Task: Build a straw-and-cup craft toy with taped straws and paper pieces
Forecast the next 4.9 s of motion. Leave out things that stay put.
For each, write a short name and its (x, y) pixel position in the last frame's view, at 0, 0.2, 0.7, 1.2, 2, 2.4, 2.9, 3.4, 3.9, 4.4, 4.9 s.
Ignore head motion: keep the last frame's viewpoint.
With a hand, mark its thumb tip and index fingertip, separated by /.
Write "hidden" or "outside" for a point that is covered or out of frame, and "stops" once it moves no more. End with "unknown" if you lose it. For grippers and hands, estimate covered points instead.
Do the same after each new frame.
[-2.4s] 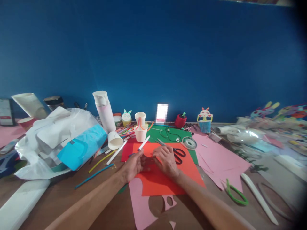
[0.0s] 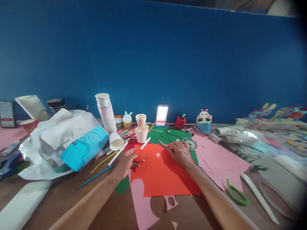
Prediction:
red paper circle: (139, 155) (140, 156) (140, 156) (135, 150) (141, 154) (144, 158) (144, 158) (135, 149) (126, 143) (144, 160) (127, 156)
left hand: (139, 156)/(141, 152) (140, 157)/(143, 152) (141, 157)/(143, 152) (136, 152)/(138, 147) (142, 155)/(144, 150) (145, 158)/(147, 152) (146, 158)/(147, 152) (137, 149)/(138, 144) (129, 144)/(130, 137) (145, 159)/(148, 155) (132, 149)/(130, 155)
right hand: (170, 147)/(168, 147) (168, 150)/(168, 149) (169, 150)/(167, 148) (169, 150)/(167, 150) (168, 151)/(165, 150) (168, 151)/(165, 150) (167, 150)/(165, 151) (167, 150)/(165, 151) (167, 151)/(165, 151) (166, 150)/(165, 151) (154, 154)/(152, 153)

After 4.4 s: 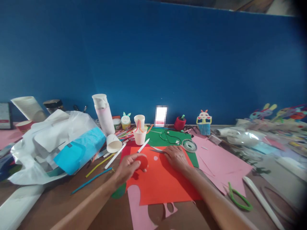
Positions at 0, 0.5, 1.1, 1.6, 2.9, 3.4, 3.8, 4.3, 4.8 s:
red paper circle: (141, 162) (124, 158) (124, 167) hidden hidden hidden hidden (109, 173) hidden
white marker pen: (143, 146) (143, 146) (146, 145) (151, 152) (147, 158) (148, 160) (147, 160) (147, 158) (147, 158)
dark blue marker cap: (130, 160) (130, 160) (130, 160) (130, 160) (134, 158) (136, 159) (136, 161) (137, 158) (136, 158)
black-handled scissors: (165, 152) (170, 156) stops
left hand: (142, 162)/(146, 157) (129, 151)/(127, 158) (134, 156)/(127, 164) (130, 160)/(130, 160) (134, 160)/(137, 160) (136, 161)/(138, 162) (136, 162)/(137, 162) (120, 164)/(119, 169) unknown
right hand: (165, 152)/(164, 153) (152, 156)/(150, 155) (143, 153)/(145, 153) (158, 157)/(155, 155) (155, 158)/(155, 158) stops

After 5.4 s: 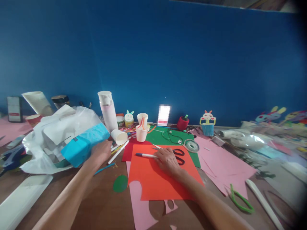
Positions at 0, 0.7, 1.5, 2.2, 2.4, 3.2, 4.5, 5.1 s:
red paper circle: hidden (125, 157) (131, 163) (136, 168) (134, 166) (129, 160) (137, 170) (138, 168)
dark blue marker cap: (139, 155) (143, 149) stops
white glue stick: hidden (135, 147) (147, 155) (148, 154) (147, 156) (141, 147) (145, 154) (144, 153)
clear glue stick cap: hidden (140, 151) hidden hidden hidden (145, 144) hidden hidden
left hand: (109, 148)/(111, 148) (133, 144)/(132, 143) (145, 156)/(145, 150) (145, 158)/(145, 151) (146, 158)/(147, 154) (139, 150)/(139, 149) (148, 158)/(149, 153) (146, 153)/(148, 154)
right hand: (155, 156)/(155, 157) (157, 153)/(154, 150) (155, 155)/(152, 155) (154, 159)/(152, 153) (153, 159)/(152, 153) (157, 156)/(156, 154) (154, 155)/(149, 156) (151, 159)/(149, 158)

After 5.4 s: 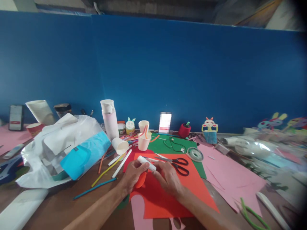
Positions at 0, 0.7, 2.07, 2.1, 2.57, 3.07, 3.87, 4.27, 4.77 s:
red paper circle: (140, 181) (139, 181) (139, 182) (139, 182) (136, 177) (133, 168) (149, 183) (145, 172) (147, 171)
white glue stick: (147, 164) (147, 165) (147, 164) (147, 164) (157, 158) (163, 162) (166, 161) (166, 161) (164, 162)
clear glue stick cap: hidden hidden hidden hidden hidden (149, 171) (141, 168) (137, 166) (130, 157)
left hand: (149, 163)/(150, 162) (149, 163)/(151, 165) (149, 164)/(151, 166) (149, 164)/(151, 166) (144, 160)/(147, 158) (138, 166)/(140, 158) (152, 180)/(151, 179) (145, 166)/(144, 170) (145, 165)/(145, 160)

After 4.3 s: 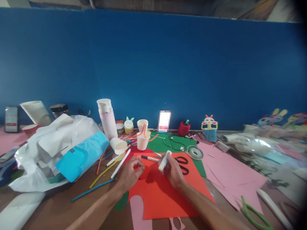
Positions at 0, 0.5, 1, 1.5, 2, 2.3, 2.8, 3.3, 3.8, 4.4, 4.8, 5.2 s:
red paper circle: (143, 172) (146, 171) (144, 173) (145, 166) (149, 170) (152, 170) (150, 173) (151, 174) (151, 173) stops
clear glue stick cap: (136, 166) (128, 157) stops
left hand: (144, 166)/(143, 170) (144, 165)/(144, 160) (148, 173)/(149, 172) (140, 176)/(148, 170) (146, 175)/(151, 174) (148, 177)/(152, 177) (147, 178)/(151, 181) (147, 179)/(151, 172) (149, 183)/(149, 182) (147, 180)/(151, 175) (150, 177)/(152, 178) (153, 185)/(154, 177)
right hand: (169, 153)/(162, 158) (166, 155)/(161, 158) (166, 155)/(161, 157) (166, 155)/(161, 157) (164, 156)/(161, 159) (163, 157)/(162, 156) (159, 164)/(159, 162) (156, 164)/(158, 162) (156, 162)/(157, 160) (158, 160)/(158, 159) (160, 157)/(161, 157) (162, 157)/(162, 157)

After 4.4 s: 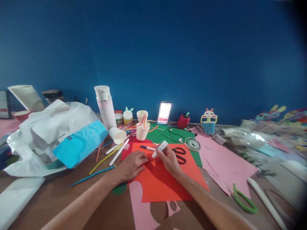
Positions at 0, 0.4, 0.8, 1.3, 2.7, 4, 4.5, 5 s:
left hand: (146, 167)/(150, 163) (149, 165)/(151, 166) (151, 173)/(153, 165) (152, 170)/(152, 170) (143, 155)/(139, 162) (147, 157)/(145, 162) (146, 158)/(147, 161) (148, 169)/(149, 173)

